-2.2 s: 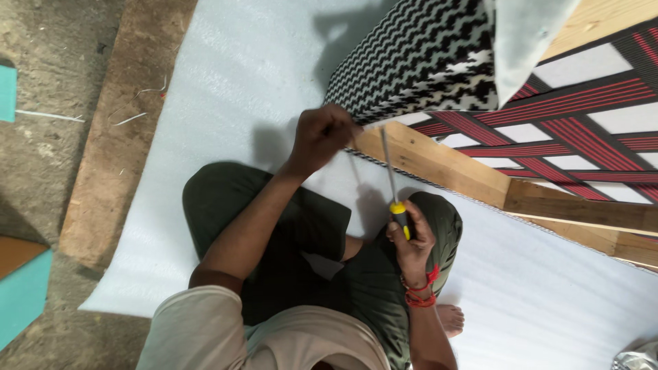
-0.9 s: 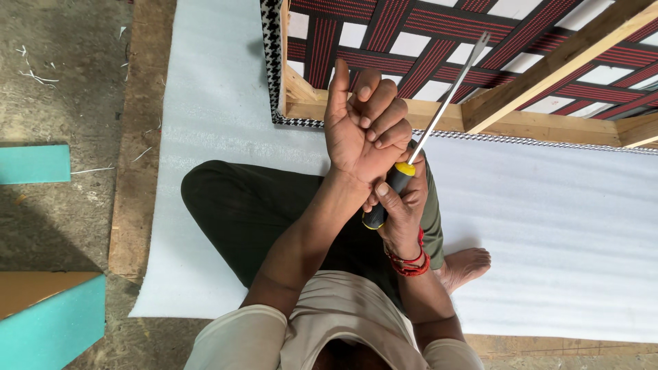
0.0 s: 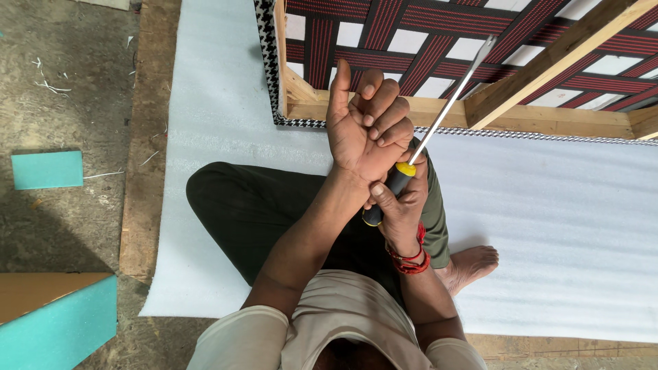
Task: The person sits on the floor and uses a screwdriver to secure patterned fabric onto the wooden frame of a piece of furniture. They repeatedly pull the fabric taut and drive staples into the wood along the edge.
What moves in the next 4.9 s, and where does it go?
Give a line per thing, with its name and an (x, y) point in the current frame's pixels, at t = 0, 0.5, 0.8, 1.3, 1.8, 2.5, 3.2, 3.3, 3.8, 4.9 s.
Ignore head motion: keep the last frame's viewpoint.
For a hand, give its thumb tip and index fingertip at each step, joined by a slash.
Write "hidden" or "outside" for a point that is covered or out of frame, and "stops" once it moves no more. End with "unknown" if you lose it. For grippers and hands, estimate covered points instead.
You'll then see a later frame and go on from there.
yellow and black screwdriver: (411, 162) (413, 166) (413, 164) (357, 174) (369, 153) (370, 161) (365, 162) (364, 160) (366, 159) (369, 163)
black and white houndstooth fabric: (267, 51) (267, 51) (267, 51) (267, 51) (257, 11) (269, 13) (261, 6) (264, 7) (267, 12) (250, 1)
left hand: (341, 64)/(363, 101) (346, 68)/(364, 106) (352, 77)/(376, 113) (265, 107)/(269, 108) (311, 88)/(294, 89) (317, 108)/(308, 108) (302, 104)/(293, 110) (303, 105)/(293, 110) (311, 106)/(300, 109) (323, 113)/(281, 74)
right hand: (374, 183)/(398, 160) (388, 189)/(399, 160) (397, 175)/(401, 160) (359, 190)/(359, 169) (370, 172)/(371, 154) (374, 180)/(376, 159) (375, 175)/(370, 160) (375, 171)/(368, 157) (376, 170)/(370, 156) (374, 171)/(368, 164)

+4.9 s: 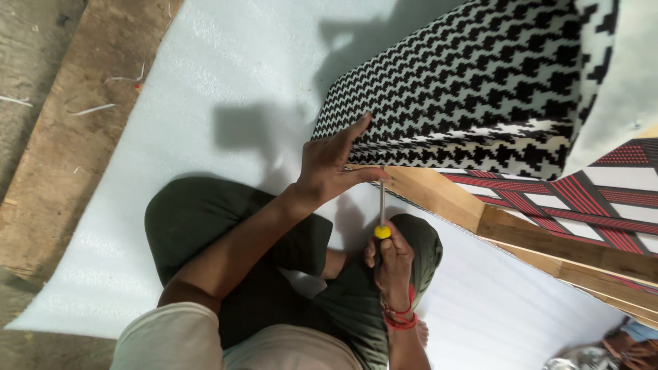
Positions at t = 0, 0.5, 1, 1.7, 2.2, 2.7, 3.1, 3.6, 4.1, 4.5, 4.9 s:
yellow and black screwdriver: (382, 226) (364, 219) (367, 217) (398, 207) (404, 202) (406, 201) (409, 193) (400, 201) (398, 216) (373, 219) (381, 243)
black and white houndstooth fabric: (458, 98) (451, 97) (449, 92) (458, 89) (460, 90) (462, 90) (465, 86) (462, 88) (459, 88) (459, 97) (461, 106)
left hand: (384, 181)/(367, 117) (378, 177)/(363, 117) (381, 176)/(366, 114) (383, 155)/(368, 117) (388, 159)/(352, 138) (389, 159)/(352, 139) (390, 158)/(357, 137) (391, 161)/(357, 137) (385, 163)/(356, 134) (369, 175)/(367, 159) (333, 107)/(343, 115)
right hand: (386, 242)/(380, 222) (378, 227)/(351, 229) (381, 222)/(356, 240) (397, 217)/(387, 217) (405, 211)/(393, 207) (407, 212)/(396, 207) (410, 204)/(409, 197) (398, 209)/(401, 199) (417, 214)/(387, 229) (387, 229)/(362, 228) (383, 264)/(381, 238)

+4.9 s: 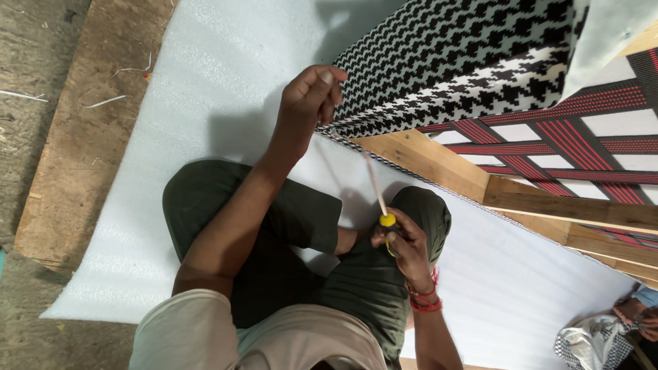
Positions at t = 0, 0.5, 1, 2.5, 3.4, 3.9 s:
yellow and black screwdriver: (386, 215) (382, 197) (381, 200) (382, 191) (374, 191) (372, 183)
black and white houndstooth fabric: (452, 70) (435, 77) (432, 77) (433, 78) (450, 81) (459, 85)
left hand: (330, 82)/(340, 90) (336, 119)/(342, 121) (359, 135)/(341, 126) (339, 82)/(338, 92) stops
right hand: (389, 234)/(385, 211) (380, 216)/(390, 196) (378, 219)/(388, 200) (380, 207)/(389, 189) (371, 201)/(369, 198) (365, 184)/(366, 193)

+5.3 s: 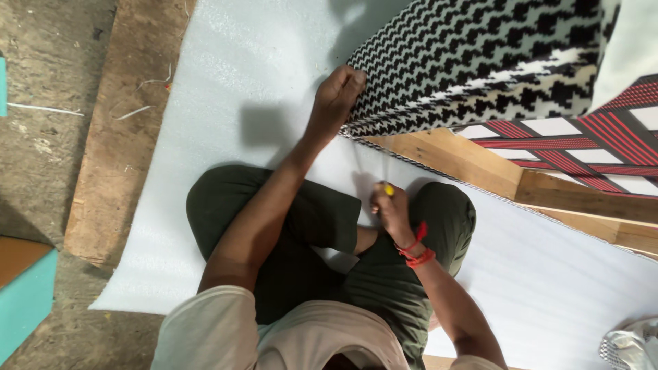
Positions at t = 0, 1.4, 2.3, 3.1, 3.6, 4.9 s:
yellow and black screwdriver: (388, 186) (408, 168) (429, 169) (414, 175) (424, 161) (385, 187)
black and white houndstooth fabric: (478, 68) (472, 70) (476, 72) (473, 73) (470, 69) (344, 101)
left hand: (364, 77)/(359, 89) (386, 140)/(353, 113) (385, 139)/(353, 113) (387, 147)/(352, 114) (387, 140)/(352, 114) (365, 118)/(355, 131)
right hand: (380, 183)/(376, 202) (396, 168)/(405, 179) (420, 168)/(427, 177) (398, 199)/(412, 192) (405, 168)/(424, 156) (374, 196)/(379, 207)

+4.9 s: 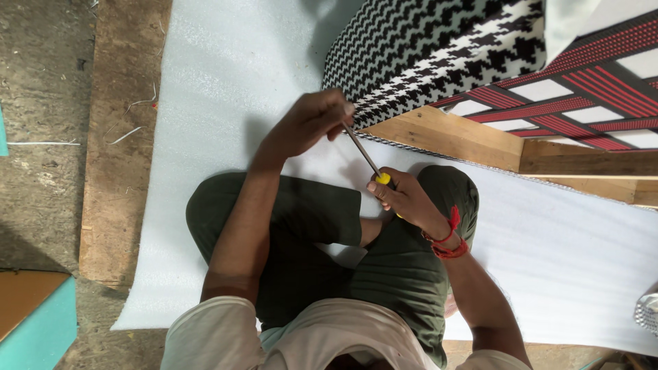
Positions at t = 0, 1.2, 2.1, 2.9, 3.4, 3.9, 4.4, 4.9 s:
yellow and black screwdriver: (379, 175) (401, 186) (449, 240) (435, 273) (377, 269) outside (345, 222) (322, 206)
left hand: (346, 109)/(339, 123) (334, 79)/(326, 97) (267, 38)/(257, 43) (300, 71)/(289, 103) (414, 254)/(381, 262) outside/(457, 368) (377, 182)/(349, 216) (336, 182)/(323, 184)
right hand: (369, 186)/(376, 195) (401, 206)/(403, 183) (427, 250)/(442, 242) (416, 297)/(426, 289) (375, 288)/(345, 275) (433, 308)/(435, 303) outside (450, 281)/(449, 275)

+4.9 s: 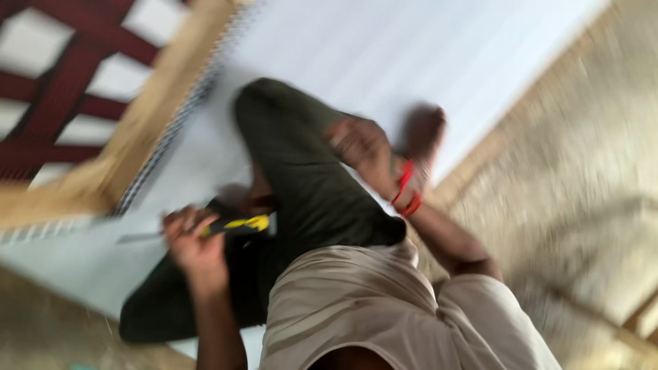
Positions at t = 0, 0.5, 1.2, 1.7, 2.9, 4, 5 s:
yellow and black screwdriver: (200, 232) (228, 199) (238, 149) (230, 148) (218, 156) (239, 147) (228, 153)
black and white houndstooth fabric: (51, 230) (51, 230) outside outside (12, 104) (30, 91) (28, 126)
left hand: (179, 214)/(176, 227) (188, 186)/(208, 192) (92, 184)/(78, 190) (95, 194)/(71, 204) (146, 181)/(81, 174) (164, 186)/(94, 184) (121, 199)/(118, 207)
right hand: (338, 138)/(335, 134) (242, 206)/(240, 201) (255, 157)/(257, 155) (244, 160)/(245, 155) (228, 166)/(226, 157) (248, 156)/(242, 145) (239, 162)/(231, 148)

